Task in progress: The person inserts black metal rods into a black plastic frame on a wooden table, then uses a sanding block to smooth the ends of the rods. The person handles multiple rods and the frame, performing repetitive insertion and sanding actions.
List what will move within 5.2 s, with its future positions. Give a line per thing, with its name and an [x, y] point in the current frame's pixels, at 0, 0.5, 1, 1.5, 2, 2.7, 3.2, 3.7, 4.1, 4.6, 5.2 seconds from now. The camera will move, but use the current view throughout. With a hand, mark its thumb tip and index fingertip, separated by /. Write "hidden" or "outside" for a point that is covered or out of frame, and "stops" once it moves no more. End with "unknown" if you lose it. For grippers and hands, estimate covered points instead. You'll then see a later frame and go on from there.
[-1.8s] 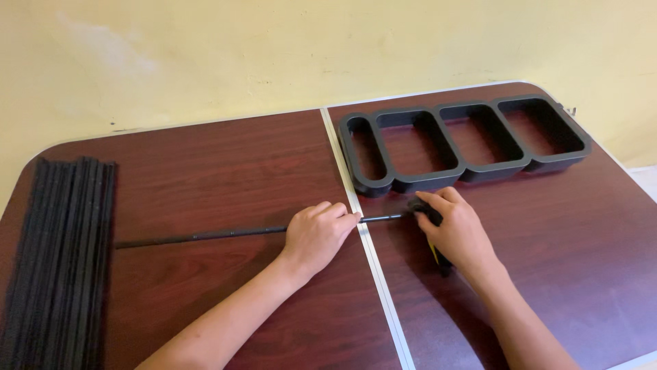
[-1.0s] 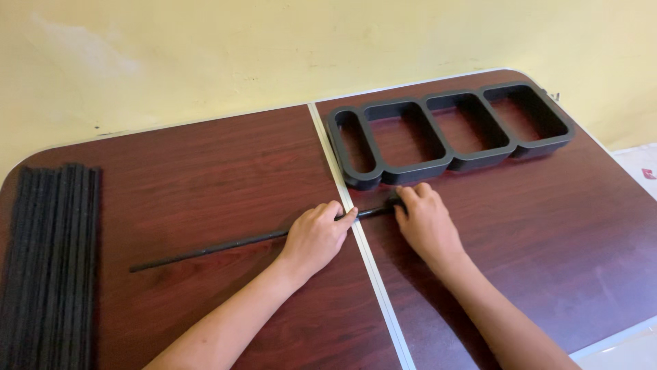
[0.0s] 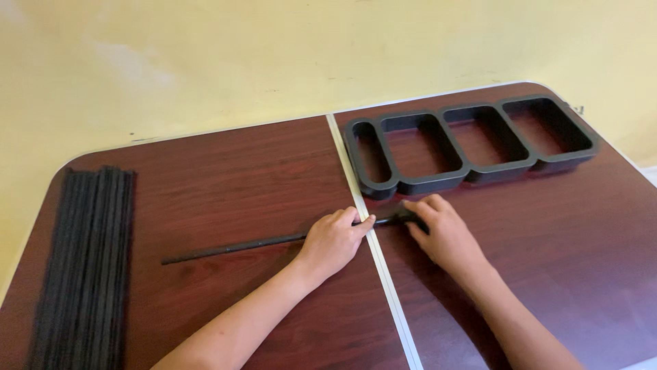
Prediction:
black metal rod: [298, 237] [293, 238] [298, 238] [300, 236] [299, 238] [303, 236] [248, 187] [212, 172] [200, 173] [222, 180] [238, 189]
dark gray sanding block tool: [414, 218] [406, 221] [427, 216] [428, 216] [425, 214] [423, 216] [397, 130] [366, 101] [362, 107] [376, 94] [343, 131]
left hand: [363, 230]/[373, 220] [362, 230]/[373, 219] [365, 231]/[376, 219] [364, 234]/[374, 220] [363, 235]/[373, 220] [366, 234]/[375, 221] [334, 163]/[334, 150] [289, 141]/[290, 128] [285, 141]/[285, 130] [298, 143]/[296, 126] [311, 145]/[305, 139]
right hand: [410, 226]/[407, 202] [405, 228]/[402, 204] [424, 220]/[423, 197] [425, 221]/[426, 198] [423, 223]/[424, 199] [422, 225]/[422, 201] [393, 141]/[396, 110] [363, 113]/[361, 80] [358, 119]/[357, 86] [373, 110]/[377, 78] [347, 151]/[336, 126]

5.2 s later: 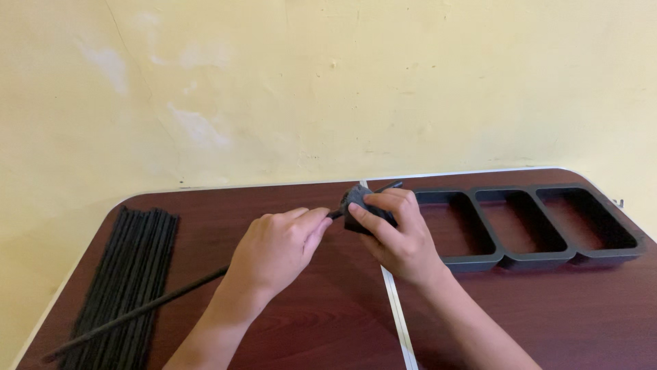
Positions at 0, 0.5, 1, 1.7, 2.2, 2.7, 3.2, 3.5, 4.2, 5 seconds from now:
black metal rod: [257, 257] [263, 253] [246, 248] [230, 246] [242, 253] [262, 274] [273, 298] [254, 302] [280, 311] [312, 312]
dark gray sanding block tool: [361, 211] [368, 205] [383, 195] [376, 188] [371, 226] [379, 254] [367, 273] [375, 276] [394, 263] [375, 274]
left hand: [329, 222]/[325, 216] [330, 221]/[329, 209] [328, 218]/[331, 202] [319, 213]/[324, 199] [339, 233]/[345, 222] [349, 259]/[352, 254] [346, 281]/[349, 273] [339, 283]/[341, 283] [336, 294]/[343, 276] [336, 295]/[356, 277]
right hand: [365, 228]/[355, 207] [365, 221]/[366, 196] [379, 207]/[382, 183] [373, 202]/[375, 174] [374, 241]/[369, 210] [382, 266]/[377, 237] [373, 291]/[363, 258] [375, 284]/[367, 254] [402, 275]/[385, 244] [381, 288]/[368, 278]

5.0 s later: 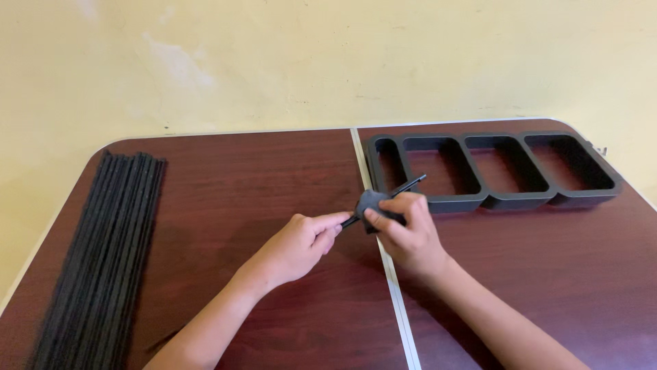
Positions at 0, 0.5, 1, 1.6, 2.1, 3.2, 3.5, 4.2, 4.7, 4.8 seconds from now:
black metal rod: [313, 245] [301, 246] [301, 239] [301, 241] [287, 248] [294, 238] [291, 242] [311, 239] stops
dark gray sanding block tool: [375, 210] [388, 196] [398, 184] [389, 188] [389, 194] [402, 218] [384, 229] [356, 232] [391, 232] [373, 235]
left hand: [337, 228]/[355, 213] [332, 227]/[349, 218] [336, 225]/[338, 209] [333, 227]/[338, 211] [332, 228]/[334, 219] [318, 242]/[324, 231] [315, 243]/[324, 236] [305, 242]/[320, 235] [316, 245]/[324, 241] [316, 245]/[324, 240]
right hand: [379, 224]/[368, 212] [393, 214]/[383, 196] [404, 201]/[398, 173] [395, 205]/[389, 176] [391, 208]/[386, 181] [395, 229]/[390, 204] [376, 238]/[368, 214] [359, 245]/[353, 219] [395, 242]/[393, 217] [377, 249]/[374, 223]

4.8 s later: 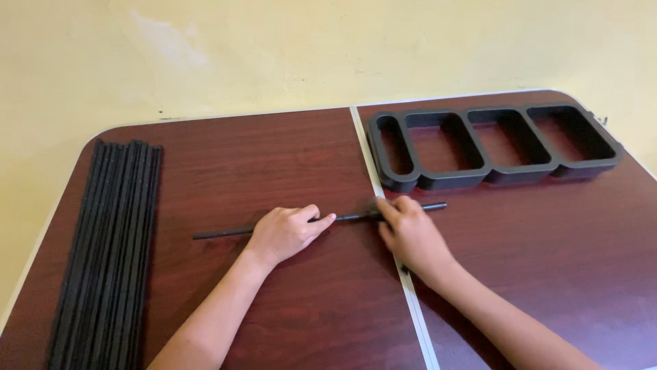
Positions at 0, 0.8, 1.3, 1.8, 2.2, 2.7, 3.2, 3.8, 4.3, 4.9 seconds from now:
black metal rod: [321, 221] [323, 224] [316, 213] [306, 176] [286, 172] [291, 165] [287, 163] [284, 105] [286, 100] [291, 107]
dark gray sanding block tool: [380, 212] [383, 215] [404, 200] [398, 134] [393, 131] [388, 127] [386, 131] [386, 68] [392, 64] [373, 87]
left hand: [324, 224]/[332, 219] [327, 227]/[333, 222] [328, 217]/[333, 209] [312, 176]/[312, 177] [308, 173]/[305, 167] [309, 165]/[308, 154] [302, 165]/[306, 152] [295, 111]/[300, 96] [296, 107]/[300, 94] [305, 113]/[307, 100]
right hand: [384, 225]/[380, 199] [386, 232]/[382, 207] [405, 213]/[404, 183] [397, 149]/[401, 118] [395, 148]/[393, 118] [389, 144]/[386, 115] [388, 149]/[380, 119] [384, 81]/[381, 51] [388, 76]/[385, 46] [373, 108]/[371, 76]

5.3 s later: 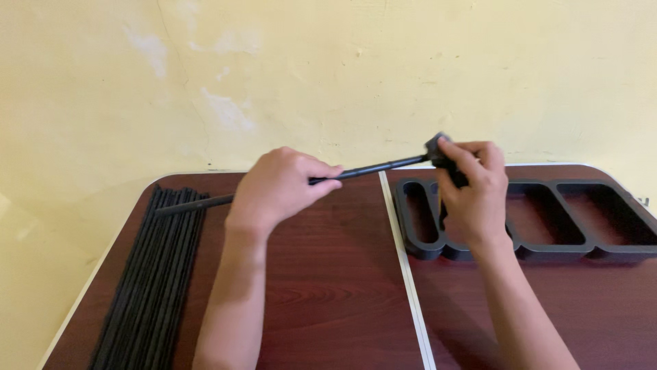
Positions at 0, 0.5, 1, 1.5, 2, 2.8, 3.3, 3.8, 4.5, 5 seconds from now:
black metal rod: [320, 180] [335, 178] [349, 178] [365, 186] [376, 186] [378, 169] [377, 175] [378, 178] [367, 171] [379, 181]
dark gray sanding block tool: [443, 156] [450, 162] [432, 164] [427, 172] [469, 166] [444, 147] [429, 159] [389, 181] [408, 159] [383, 184]
left hand: [341, 185]/[343, 176] [354, 181]/[347, 176] [367, 185]/[359, 180] [374, 192]/[354, 194] [338, 210]/[348, 187] [345, 192]/[356, 175] [344, 195]/[355, 182] [348, 196]/[362, 182] [335, 192]/[347, 182] [338, 197]/[354, 182]
right hand: [441, 167]/[442, 138] [441, 167]/[448, 143] [426, 176]/[433, 150] [423, 184]/[427, 157] [463, 170]/[468, 148] [439, 154]/[439, 135] [432, 165]/[420, 149] [400, 199]/[383, 175] [420, 175]/[403, 150] [396, 203]/[382, 177]

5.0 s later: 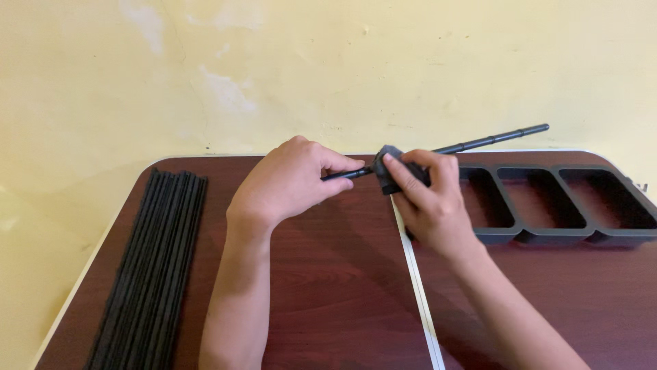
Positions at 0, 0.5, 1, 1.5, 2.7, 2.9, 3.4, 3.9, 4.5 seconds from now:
black metal rod: [390, 165] [427, 165] [407, 219] [394, 228] [401, 220] [410, 223] [423, 210] [415, 217] [411, 216]
dark gray sanding block tool: [392, 170] [415, 167] [382, 227] [408, 221] [426, 211] [394, 233] [405, 224] [424, 212] [413, 215]
left hand: [348, 182]/[364, 167] [372, 183]/[383, 166] [358, 233]/[360, 232] [353, 244]/[342, 241] [356, 242]/[345, 241] [363, 247]/[350, 248] [369, 248]/[357, 257] [366, 247]/[363, 261] [364, 245]/[364, 265]
right hand: [403, 190]/[392, 163] [419, 183]/[417, 150] [386, 242]/[375, 215] [413, 235]/[401, 210] [430, 225]/[419, 199] [405, 248]/[388, 223] [413, 241]/[394, 218] [430, 227]/[418, 201] [423, 230]/[411, 219]

